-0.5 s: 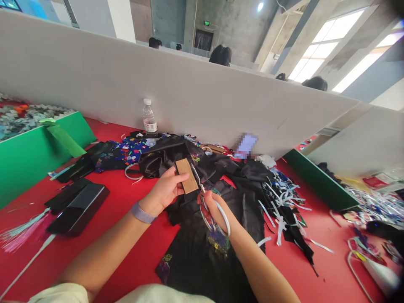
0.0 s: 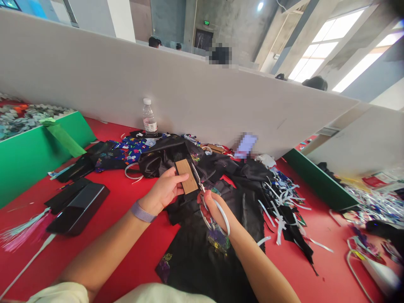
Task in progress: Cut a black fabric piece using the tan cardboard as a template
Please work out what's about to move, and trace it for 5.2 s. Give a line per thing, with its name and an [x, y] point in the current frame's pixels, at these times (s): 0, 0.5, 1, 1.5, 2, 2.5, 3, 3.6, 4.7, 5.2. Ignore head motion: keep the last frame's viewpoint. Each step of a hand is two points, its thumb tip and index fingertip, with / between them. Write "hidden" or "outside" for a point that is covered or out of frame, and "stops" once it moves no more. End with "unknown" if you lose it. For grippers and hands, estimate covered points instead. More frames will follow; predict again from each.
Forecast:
small black fabric rectangle: [191, 196] [190, 196] [190, 196] [190, 196] [191, 197] [192, 197] [192, 198] [192, 198] [190, 182] [190, 183]
left hand: [192, 176]/[190, 169] [192, 176]/[190, 169] [193, 176]/[190, 169] [191, 176]/[189, 169] [193, 177]/[191, 170] [194, 179]/[192, 172] [194, 179]/[192, 173] [195, 180]/[194, 172] [197, 180]/[195, 173] [197, 181]/[195, 175]

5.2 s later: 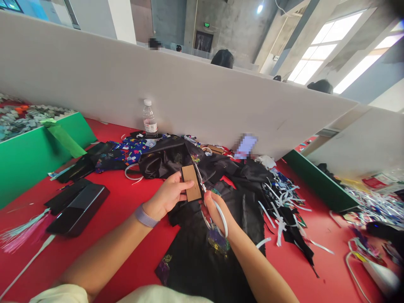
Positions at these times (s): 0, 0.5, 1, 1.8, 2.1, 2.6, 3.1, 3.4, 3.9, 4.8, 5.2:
right hand: [206, 190]/[200, 205] [206, 189]/[205, 206] [206, 189]/[206, 207] stops

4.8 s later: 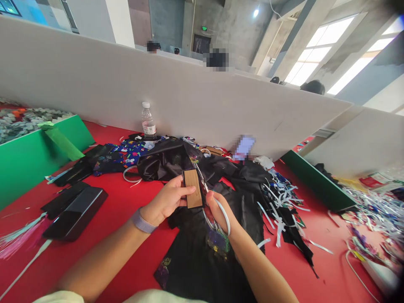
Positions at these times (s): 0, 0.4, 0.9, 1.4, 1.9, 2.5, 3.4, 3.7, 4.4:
tan cardboard template: [193, 188] [193, 188] [195, 189] [184, 180] [140, 203] [143, 205] stops
metal scissors with white handle: [208, 194] [208, 194] [211, 191] [217, 186] [208, 192] [206, 207] [235, 207] [233, 196] [240, 198]
large black patterned fabric: [210, 236] [210, 236] [210, 236] [210, 236] [210, 236] [210, 236] [211, 226] [206, 210] [201, 211]
small black fabric rectangle: [191, 189] [191, 188] [193, 190] [190, 184] [131, 199] [125, 211] stops
left hand: [198, 188]/[197, 180] [199, 188]/[198, 181] [200, 188]/[199, 181] [189, 182]/[189, 174] [150, 205]/[146, 198] [125, 198]/[127, 200] [197, 221]/[202, 206] [195, 200]/[200, 188] [213, 289]/[211, 241]
right hand: [208, 190]/[207, 207] [209, 188]/[206, 206] [212, 185]/[206, 200] [210, 183]/[207, 188] [200, 196]/[203, 195] [203, 214]/[209, 205] [231, 210]/[237, 204] [228, 199]/[235, 196] [233, 202]/[238, 197]

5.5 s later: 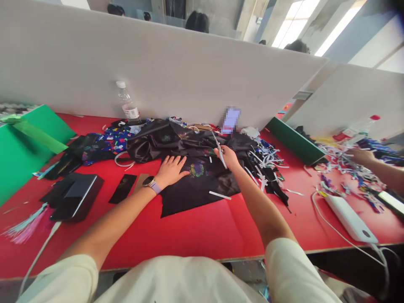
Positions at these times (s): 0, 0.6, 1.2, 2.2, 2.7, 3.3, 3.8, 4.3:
metal scissors with white handle: [220, 151] [210, 213] [208, 231] [203, 235] [202, 236] stops
left hand: [187, 171]/[185, 158] [183, 210]/[182, 211] [184, 210]/[184, 211] [189, 211]/[188, 213] [188, 211]/[189, 211] [186, 210]/[187, 211] [187, 212]/[188, 214] [187, 212]/[188, 215]
right hand: [215, 150]/[217, 150] [212, 199]/[207, 222] [208, 212]/[202, 239] [203, 215]/[199, 245] [204, 215]/[197, 245] [203, 216]/[195, 248] [202, 218]/[197, 251] [199, 221]/[198, 253]

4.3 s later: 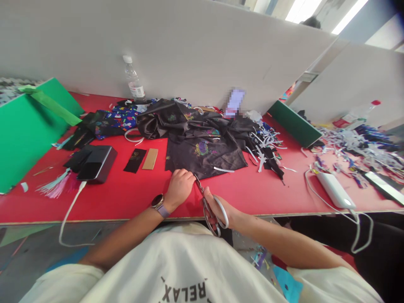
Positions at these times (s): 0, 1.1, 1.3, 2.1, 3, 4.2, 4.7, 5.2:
metal scissors with white handle: [206, 198] [206, 196] [206, 196] [210, 193] [206, 174] [199, 167] [198, 166] [201, 171]
large black patterned fabric: [201, 151] [201, 152] [201, 152] [202, 151] [207, 146] [202, 139] stops
left hand: [194, 180]/[194, 183] [196, 183]/[196, 184] [196, 183]/[197, 185] [177, 175]/[178, 174] [193, 151]/[190, 150] [195, 150]/[189, 153] [195, 151]/[191, 151] [197, 153]/[193, 153]
right hand: [205, 185]/[204, 209] [208, 179]/[200, 202] [209, 181]/[200, 203] [214, 179]/[203, 198] [209, 161]/[202, 178] [202, 156]/[194, 171] [201, 157]/[194, 174] [205, 162]/[194, 176]

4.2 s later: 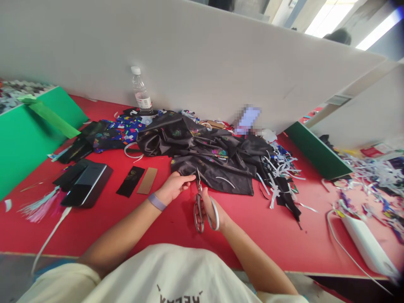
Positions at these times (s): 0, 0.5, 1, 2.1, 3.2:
right hand: [205, 185]/[194, 201] [203, 187]/[193, 206] [208, 194]/[193, 208] [209, 196]/[193, 212] [206, 194]/[192, 210]

